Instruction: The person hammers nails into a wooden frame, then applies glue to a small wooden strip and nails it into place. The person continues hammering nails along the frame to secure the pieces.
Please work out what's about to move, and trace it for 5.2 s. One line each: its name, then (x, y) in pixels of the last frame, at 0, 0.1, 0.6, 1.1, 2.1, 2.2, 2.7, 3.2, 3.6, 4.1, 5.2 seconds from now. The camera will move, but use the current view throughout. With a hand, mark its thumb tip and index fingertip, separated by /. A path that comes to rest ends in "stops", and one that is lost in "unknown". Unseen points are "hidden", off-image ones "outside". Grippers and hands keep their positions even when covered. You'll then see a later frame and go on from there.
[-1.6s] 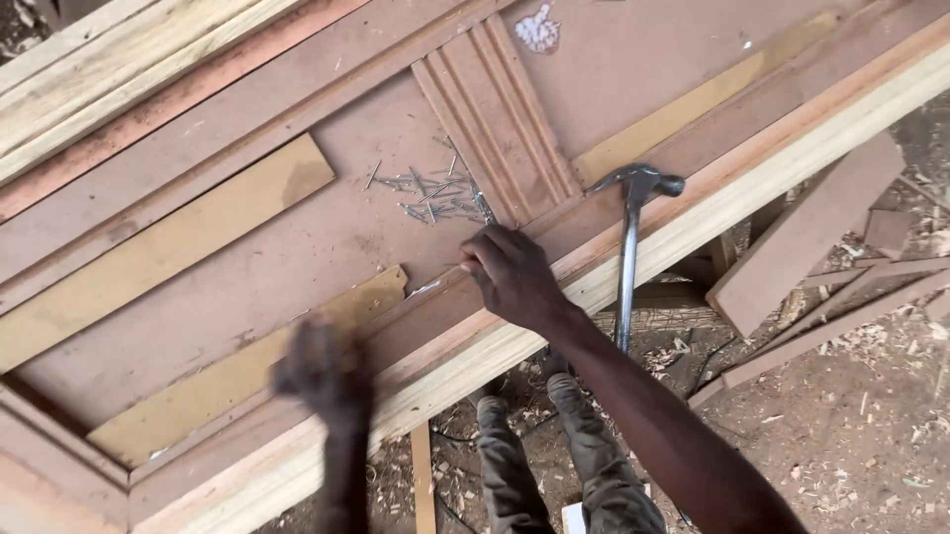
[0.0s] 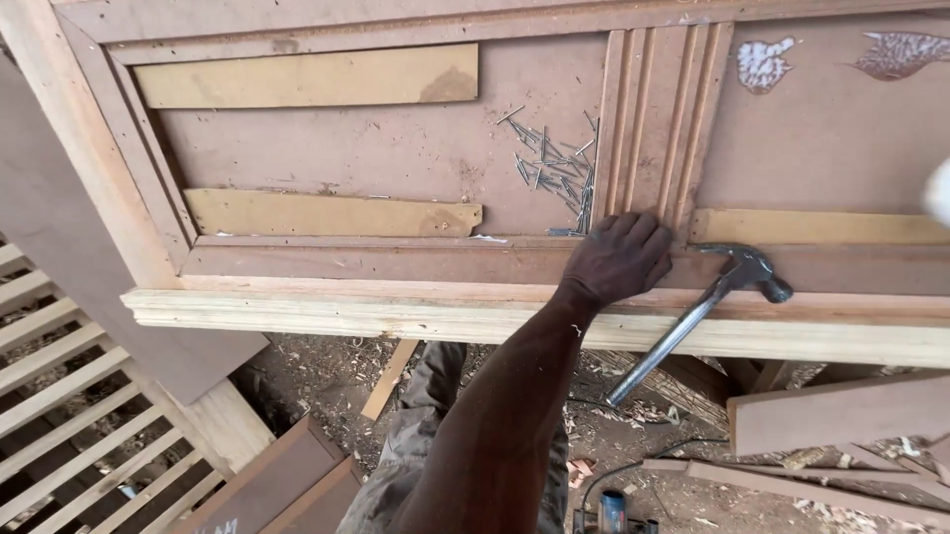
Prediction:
white plastic glue jar: (940, 193) (805, 195) (473, 171) (462, 192) stops
wooden glue spreader stick: hidden (886, 231) (491, 186) (484, 195) (525, 243) (519, 248) (554, 243) (549, 224) (505, 219) (518, 293) (325, 247)
tan wooden strip with angled end: (307, 77) (307, 77) (307, 77) (307, 77) (363, 118) (351, 119) (267, 182) (182, 288) (307, 241) (319, 302) (150, 298)
left hand: (675, 249)/(658, 237) (663, 251)/(655, 243) (461, 283)/(464, 273) (419, 219)/(424, 219) (287, 173)/(271, 116) (281, 176)/(252, 113) (156, 238)/(217, 203) (71, 355)/(205, 274) (232, 363)/(256, 292) (192, 429)/(289, 363) outside/(103, 344)
right hand: (828, 230)/(918, 162) (778, 252)/(871, 179) (465, 193)/(530, 128) (467, 194)/(486, 180) (535, 255)/(548, 259) (531, 257)/(543, 259) (553, 242)/(571, 245) (546, 147)/(560, 145) (505, 214)/(514, 211) (520, 317)/(534, 300) (330, 275)/(342, 241)

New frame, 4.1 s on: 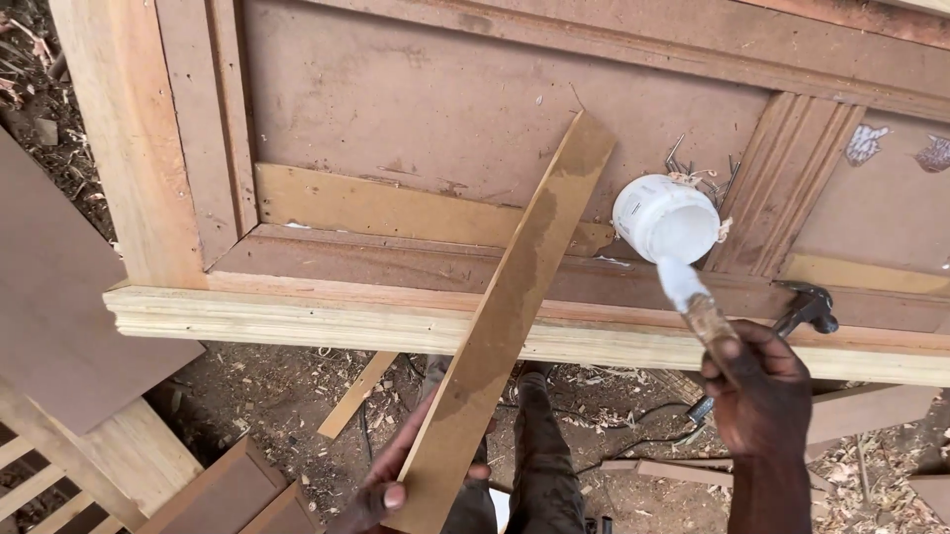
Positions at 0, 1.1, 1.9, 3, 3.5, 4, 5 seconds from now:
wooden glue spreader stick: (705, 319) (527, 258) (548, 202) outside (352, 459) (589, 199) (745, 275)
tan wooden strip with angled end: (505, 319) (348, 309) (370, 293) (402, 297) (410, 282) (395, 282) (413, 250)
left hand: (398, 482)/(444, 388) (112, 447)/(266, 371) (151, 448)/(254, 373) (216, 490)/(254, 492) (330, 437)/(215, 432) (143, 442)/(295, 339) (208, 410)/(245, 340)
right hand: (715, 343)/(723, 326) (532, 289)/(546, 251) (554, 241)/(565, 204) outside (370, 514)/(373, 522) (592, 243)/(589, 212) (769, 304)/(768, 284)

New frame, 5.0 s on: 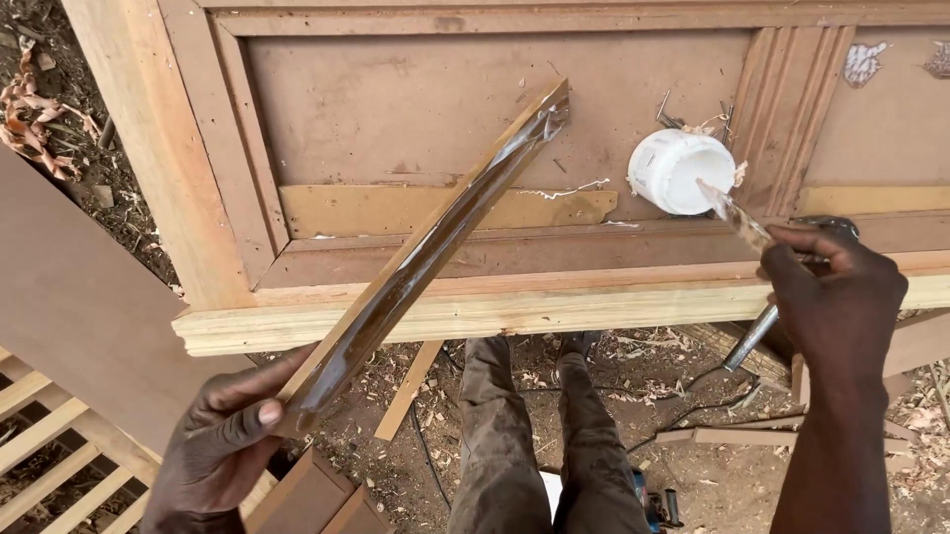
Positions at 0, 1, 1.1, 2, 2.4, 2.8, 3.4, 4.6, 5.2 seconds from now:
metal claw hammer: (772, 311) (772, 311) (772, 311) (772, 311) (772, 311) (772, 311) (792, 268) (760, 263) (769, 277)
wooden glue spreader stick: (745, 225) (700, 220) stops
tan wooden strip with angled end: (427, 252) (480, 67) (482, 64) (446, 69) (434, 67) (441, 65) (450, 51) (414, 43) (414, 43)
left hand: (277, 409)/(298, 349) (288, 100)/(292, 54) (280, 90)/(269, 49) outside/(386, 16) outside/(380, 23) (503, 67)/(458, 12) (543, 69)/outside (668, 107)/(673, 108) (534, 159)/(530, 163)
right hand: (768, 248)/(765, 230) (537, 89)/(546, 69) (532, 79)/(542, 64) (536, 133)/(533, 116) (618, 270)/(617, 257) (565, 247)/(561, 231) (769, 310)/(779, 308) (778, 259)/(793, 263) (781, 264)/(794, 272)

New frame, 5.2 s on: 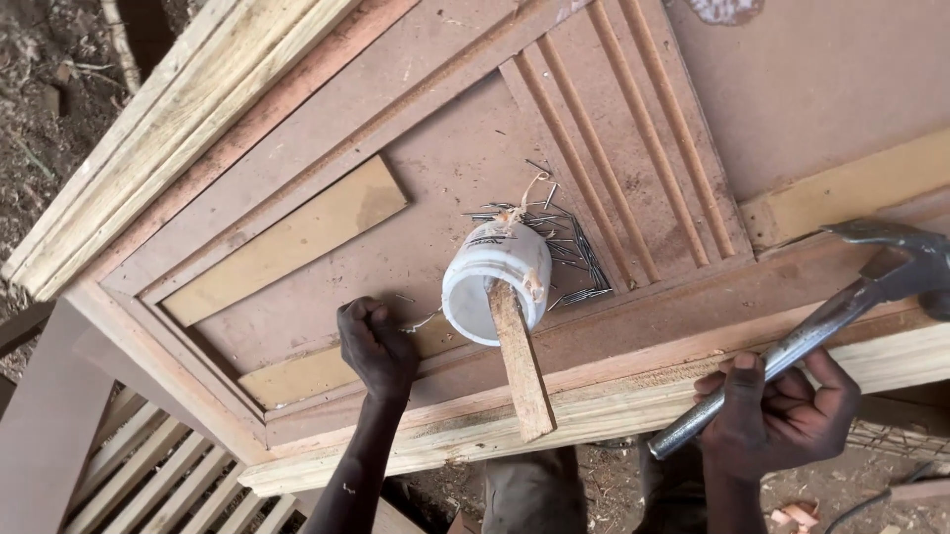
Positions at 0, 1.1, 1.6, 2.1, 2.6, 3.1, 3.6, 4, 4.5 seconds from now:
metal claw hammer: (831, 319) outside (379, 433) (424, 414) (444, 410) (445, 402) (393, 409) (369, 357) (395, 331)
small steel nail: hidden hidden hidden hidden hidden (336, 257) (354, 218) (377, 212) (375, 212)
left hand: (370, 307)/(377, 307) (346, 261)/(344, 271) (351, 212)/(358, 223) (365, 306)/(370, 306) (392, 297)/(390, 296) (331, 268)/(339, 268) (349, 222)/(345, 227) (359, 209)/(359, 216) (386, 234)/(293, 134)
right hand: (753, 346)/(796, 349) outside/(557, 513) (349, 487)/(374, 454) (390, 449)/(438, 410) (403, 440)/(461, 405) (407, 435)/(456, 406) (364, 457)/(390, 425) (343, 402)/(351, 379) (365, 382)/(390, 339)

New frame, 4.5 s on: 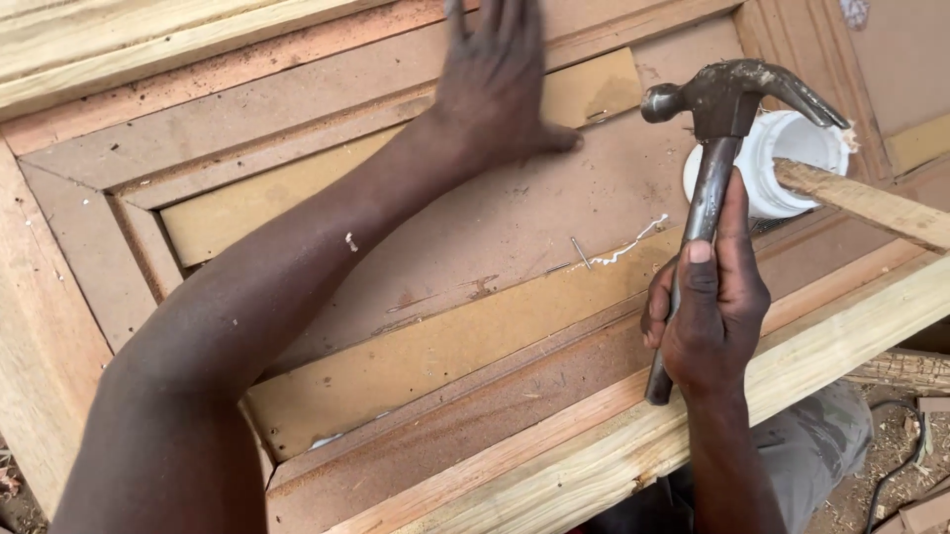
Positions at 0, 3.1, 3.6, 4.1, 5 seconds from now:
metal claw hammer: (710, 190) (796, 320) (731, 283) (758, 315) (771, 342)
left hand: (581, 155)/(550, 1) (549, 136)/(512, 92) (545, 139)/(538, 79) (634, 153)/(640, 154) (305, 141)/(293, 120)
right hand: (700, 243)/(737, 177) (736, 286)/(797, 255) (713, 335)/(756, 260) (708, 378)/(775, 308) (681, 377)/(808, 326)

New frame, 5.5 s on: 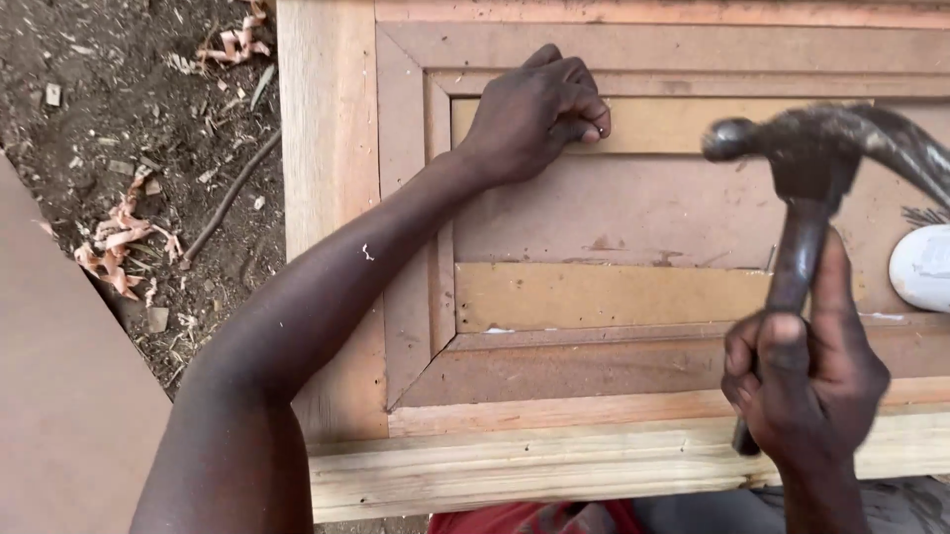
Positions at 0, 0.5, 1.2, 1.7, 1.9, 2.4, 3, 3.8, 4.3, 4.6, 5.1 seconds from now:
metal claw hammer: (802, 245) (659, 207) (667, 179) (688, 163) (842, 337) (839, 344) (740, 174) outside outside outside outside
small steel nail: (601, 132) (589, 147) (579, 151) (579, 151) (579, 151) (579, 151) hidden hidden hidden hidden hidden
left hand: (593, 133)/(596, 133) (575, 134)/(588, 143) (555, 167)/(533, 70) (560, 168)/(537, 79) (557, 170)/(533, 82) (554, 173)/(524, 94) (555, 173)/(534, 77) (744, 216)/(756, 220) (900, 208)/(907, 212) (850, 145)/(873, 148) (854, 151)/(853, 159)
right hand: (779, 322)/(832, 239) (660, 263)/(688, 194) (681, 240)/(698, 175) (703, 215)/(729, 151) (891, 328)/(820, 328) (837, 309)/(815, 344) (750, 240)/(779, 179) outside outside outside outside

